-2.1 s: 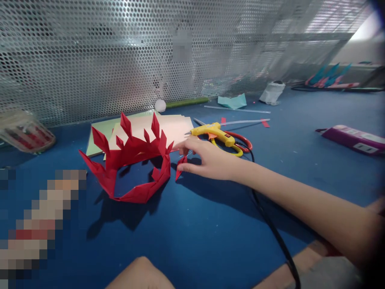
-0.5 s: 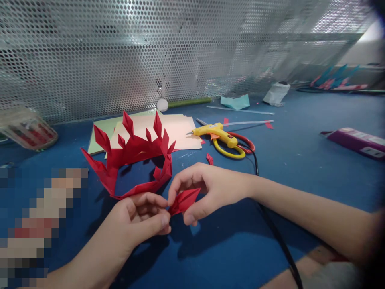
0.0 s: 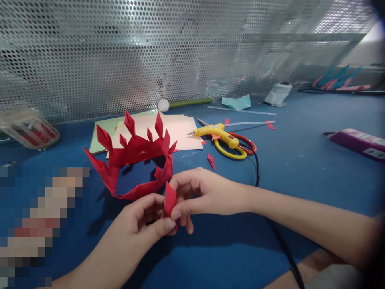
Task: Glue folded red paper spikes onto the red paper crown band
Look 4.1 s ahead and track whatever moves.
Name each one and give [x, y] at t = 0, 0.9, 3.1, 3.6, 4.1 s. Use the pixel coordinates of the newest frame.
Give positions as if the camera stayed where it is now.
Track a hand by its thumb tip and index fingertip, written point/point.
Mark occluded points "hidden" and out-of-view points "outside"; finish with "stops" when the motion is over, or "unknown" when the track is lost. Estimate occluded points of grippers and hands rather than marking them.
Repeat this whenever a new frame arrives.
large folded red paper spike: [171, 201] [160, 201] [101, 150] [108, 151] [113, 152]
yellow hot glue gun: [215, 132] [215, 132] [202, 154] [200, 160] [199, 159]
left hand: [183, 213]/[183, 211] [174, 200]/[171, 220] [114, 160]/[115, 173] unknown
right hand: [170, 218]/[171, 209] [186, 158]/[196, 159] [193, 167]/[199, 161] [191, 171]/[195, 165] [189, 169]/[193, 165]

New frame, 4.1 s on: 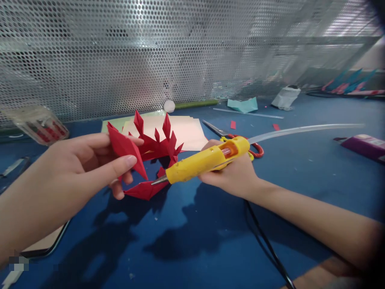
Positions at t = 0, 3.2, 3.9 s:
large folded red paper spike: [126, 149] hidden [133, 175]
yellow hot glue gun: [209, 159] [236, 117] [234, 118]
right hand: [198, 169]/[203, 165] [213, 127]/[220, 136] [211, 128]/[219, 137]

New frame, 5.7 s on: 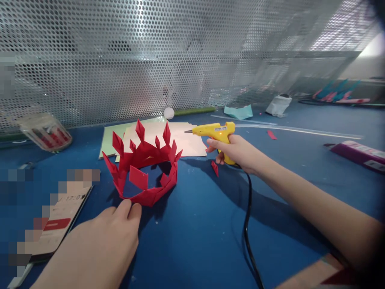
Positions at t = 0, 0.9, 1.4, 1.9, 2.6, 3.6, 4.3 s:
red paper crown: [144, 167] [146, 162] [146, 160] [155, 159] stops
large folded red paper spike: [138, 178] [141, 172] [148, 167] [173, 162] [169, 162] stops
small folded red paper spike: [215, 168] [215, 168] [215, 168] [215, 168] [215, 168] [208, 169] [175, 212]
yellow hot glue gun: [217, 134] [207, 129] [211, 125] [223, 131] [213, 141] stops
left hand: [128, 224]/[143, 216] [131, 237]/[153, 216] [136, 217]/[158, 215] [149, 224]/[171, 232] [157, 232]/[171, 244] [177, 226]/[170, 210] [180, 214]/[173, 210]
right hand: [206, 142]/[208, 145] [195, 142]/[191, 142] [198, 138]/[197, 137] [214, 139]/[217, 135] [217, 141]/[220, 141] [202, 175]/[193, 174] [178, 226]/[179, 194]

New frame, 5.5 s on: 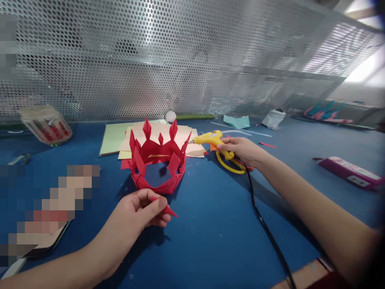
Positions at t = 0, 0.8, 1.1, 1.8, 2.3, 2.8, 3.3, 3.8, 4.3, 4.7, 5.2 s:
small folded red paper spike: [167, 209] [163, 200] [163, 201] [163, 200] [163, 200] [164, 201] [165, 203] [166, 205] stops
yellow hot glue gun: [212, 140] [215, 171] [209, 179] [209, 181] [210, 181] [211, 182] [208, 185] [206, 185] [202, 185] [202, 184] [205, 187]
left hand: [169, 195]/[164, 207] [163, 188]/[162, 200] [164, 189]/[163, 199] [164, 188]/[163, 198] [164, 190]/[162, 199] [165, 190]/[163, 198] [168, 192]/[165, 200] [169, 192]/[165, 200] [170, 194]/[166, 202] stops
right hand: [217, 147]/[216, 148] [203, 179]/[212, 175] [198, 183]/[206, 182] [199, 184]/[205, 183] [199, 183]/[206, 184] [199, 186]/[205, 186] [197, 190]/[202, 190] [199, 192]/[197, 189] [199, 193]/[196, 190] [204, 194]/[197, 191] [206, 199]/[199, 194]

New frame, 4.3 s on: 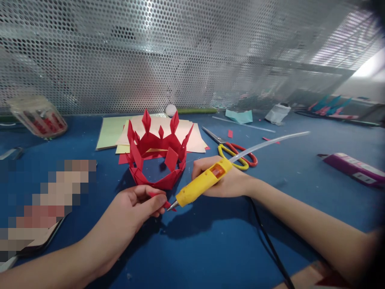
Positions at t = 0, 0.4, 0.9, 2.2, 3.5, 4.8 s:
yellow hot glue gun: [205, 181] [205, 181] [207, 184] [209, 184] [217, 189] [231, 188]
left hand: [170, 191]/[165, 199] [170, 193]/[165, 201] [169, 192]/[165, 199] [170, 191]/[163, 201] [170, 194]/[155, 205] [167, 191]/[155, 203]
right hand: [201, 190]/[198, 186] [205, 191]/[199, 187] [208, 195]/[201, 191] [212, 195]/[203, 190] [210, 187]/[206, 187] [219, 166]/[214, 169]

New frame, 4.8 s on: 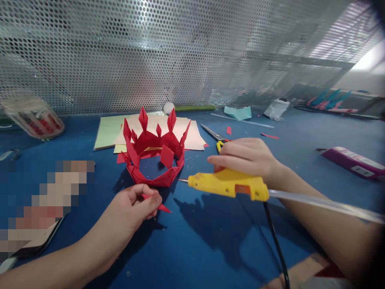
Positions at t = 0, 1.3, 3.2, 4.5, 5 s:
small folded red paper spike: [161, 206] [146, 171] [150, 179] stops
yellow hot glue gun: [229, 185] [234, 135] [245, 134] stops
left hand: [165, 189]/[153, 201] [135, 176]/[147, 167] [149, 184]/[160, 179] [142, 179]/[155, 166] unknown
right hand: [217, 163]/[212, 166] [236, 126]/[257, 117] [185, 194]/[184, 187] [192, 178]/[182, 177] [188, 173]/[185, 156]

